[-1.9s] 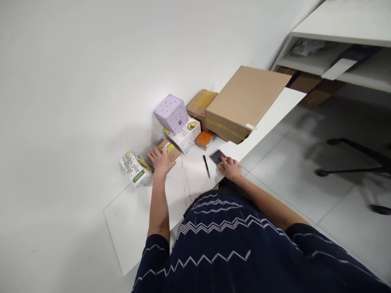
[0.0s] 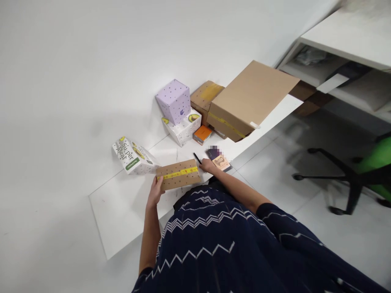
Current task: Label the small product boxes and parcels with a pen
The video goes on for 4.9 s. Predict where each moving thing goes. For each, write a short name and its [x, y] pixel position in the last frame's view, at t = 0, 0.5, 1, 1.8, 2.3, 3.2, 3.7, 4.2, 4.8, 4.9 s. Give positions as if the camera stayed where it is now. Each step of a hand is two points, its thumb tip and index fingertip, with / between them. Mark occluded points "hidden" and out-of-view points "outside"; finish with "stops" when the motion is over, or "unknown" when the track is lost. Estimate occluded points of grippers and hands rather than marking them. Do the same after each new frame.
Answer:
small brown dotted parcel with yellow tape: [178, 174] [185, 171] [188, 166] [185, 166] [186, 168] [186, 167] [188, 168] [186, 167] stops
black pen: [199, 160] [210, 162] [231, 150] [209, 153] [208, 154] [205, 155] [217, 151] [209, 159] [203, 166] [203, 166]
left hand: [162, 177]/[162, 174] [171, 168]/[169, 166] [175, 164]/[165, 158] [201, 173]/[194, 157] [202, 175]/[194, 158] [202, 175]/[195, 158] [202, 175]/[195, 159] [199, 175]/[191, 159] stops
right hand: [200, 166]/[202, 164] [207, 169]/[202, 165] [219, 148]/[215, 153] [199, 152]/[197, 152] [197, 154]/[197, 155] [198, 154]/[197, 156] [206, 149]/[205, 151] unknown

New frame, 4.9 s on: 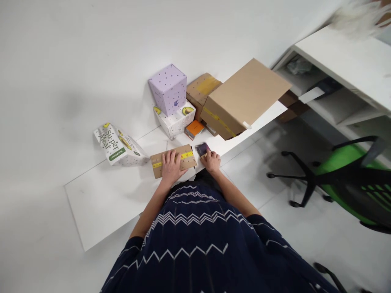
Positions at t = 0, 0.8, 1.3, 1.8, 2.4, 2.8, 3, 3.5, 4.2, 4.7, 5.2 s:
small brown dotted parcel with yellow tape: [173, 161] [164, 162] [162, 164] [164, 163] [173, 160] [171, 161] [171, 157] [157, 153] [153, 133] [151, 130] [151, 130]
smartphone with purple illustrated case: [204, 152] [191, 176] [186, 175] [189, 170] [207, 151] [202, 150] [203, 152] [204, 153] stops
small white dotted avocado box: [115, 144] [115, 144] [115, 144] [115, 144] [115, 144] [115, 144] [115, 144] [115, 144] [115, 144] [115, 145] [134, 156]
left hand: [187, 169]/[180, 154] [180, 164]/[179, 153] [179, 164]/[181, 153] [180, 163]/[180, 152] [187, 169]/[179, 152] [188, 168]/[188, 145] [181, 166]/[168, 144] [173, 165]/[147, 162] [161, 147]/[152, 137] [135, 153]/[113, 148] [123, 179]/[107, 169]
right hand: [202, 159]/[207, 150] [192, 157]/[179, 162] [192, 158]/[180, 163] [193, 157]/[180, 161] [205, 154]/[208, 149] [199, 157]/[204, 149] [205, 155]/[209, 150] [207, 156]/[208, 151] [174, 152]/[173, 144] [193, 159]/[195, 157] [196, 157]/[198, 157]

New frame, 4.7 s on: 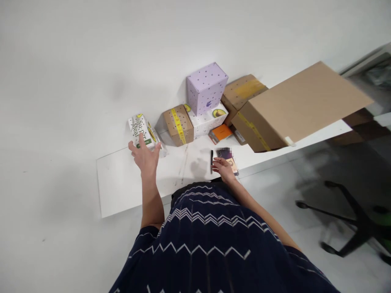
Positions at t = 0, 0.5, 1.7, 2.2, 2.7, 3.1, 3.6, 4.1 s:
black pen: [211, 161] [211, 161] [211, 161] [211, 161] [211, 161] [211, 161] [214, 158] [250, 167]
small white dotted avocado box: [143, 133] [157, 146] [196, 157] [196, 157] [197, 162] [194, 165] [195, 156] [195, 160]
left hand: [158, 143]/[140, 135] [145, 165]/[133, 153] [183, 162]/[178, 153] [179, 150]/[184, 152] [187, 171]/[177, 153] [185, 160]/[183, 154] [190, 166]/[182, 150] [192, 168]/[189, 154]
right hand: [212, 162]/[214, 160] [216, 161]/[217, 161] [210, 163]/[209, 151] [211, 148]/[207, 149] [212, 171]/[208, 158] [211, 176]/[205, 160] [207, 163]/[210, 161] [233, 158]/[234, 158]

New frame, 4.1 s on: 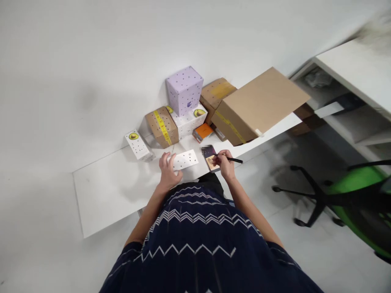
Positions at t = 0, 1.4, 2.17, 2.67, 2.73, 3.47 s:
black pen: [231, 159] [199, 158] [209, 157] [200, 163] [199, 164] [197, 167]
left hand: [181, 170]/[176, 155] [192, 167]/[192, 160] stops
right hand: [217, 155]/[218, 155] [191, 155]/[191, 156] [197, 152]/[196, 154] unknown

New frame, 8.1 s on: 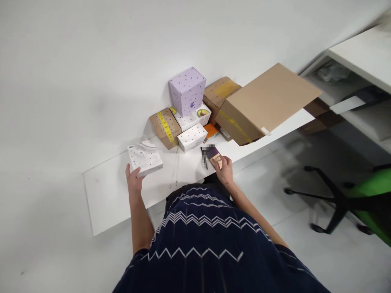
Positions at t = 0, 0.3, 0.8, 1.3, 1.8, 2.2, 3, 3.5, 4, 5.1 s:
black pen: [205, 160] [205, 160] [205, 160] [205, 160] [205, 160] [205, 160] [205, 160] [205, 158] [215, 162] [222, 165]
small white dotted avocado box: hidden [150, 157] [179, 159] [186, 161] [189, 159] [186, 160] [186, 161] [187, 160] [186, 162] [181, 160]
right hand: [216, 161]/[218, 156] [195, 163]/[192, 161] [197, 168]/[190, 155] [205, 174]/[199, 153] [199, 165]/[197, 151] [204, 163]/[199, 154] [197, 159]/[197, 155] [204, 164]/[206, 162] [206, 167]/[207, 167] [210, 163]/[209, 163]

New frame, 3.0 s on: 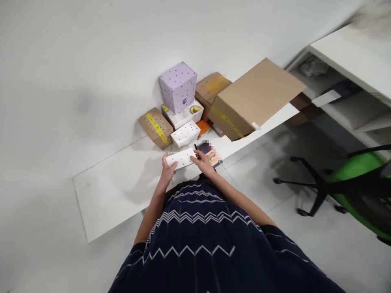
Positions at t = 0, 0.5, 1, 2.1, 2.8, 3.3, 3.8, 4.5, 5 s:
black pen: [196, 149] [199, 155] [209, 159] [216, 162] [223, 160] [204, 158] [192, 159] stops
left hand: [177, 161]/[168, 153] [176, 160]/[167, 153] [178, 175]/[167, 155] [171, 170]/[161, 159] [173, 169]/[162, 154] [179, 167]/[170, 153] [187, 164]/[189, 161] stops
right hand: [191, 156]/[192, 152] [198, 160]/[201, 159] [201, 164]/[202, 164] [204, 160]/[203, 159] [209, 156]/[208, 157] [193, 148]/[191, 148] [188, 153]/[188, 154] stops

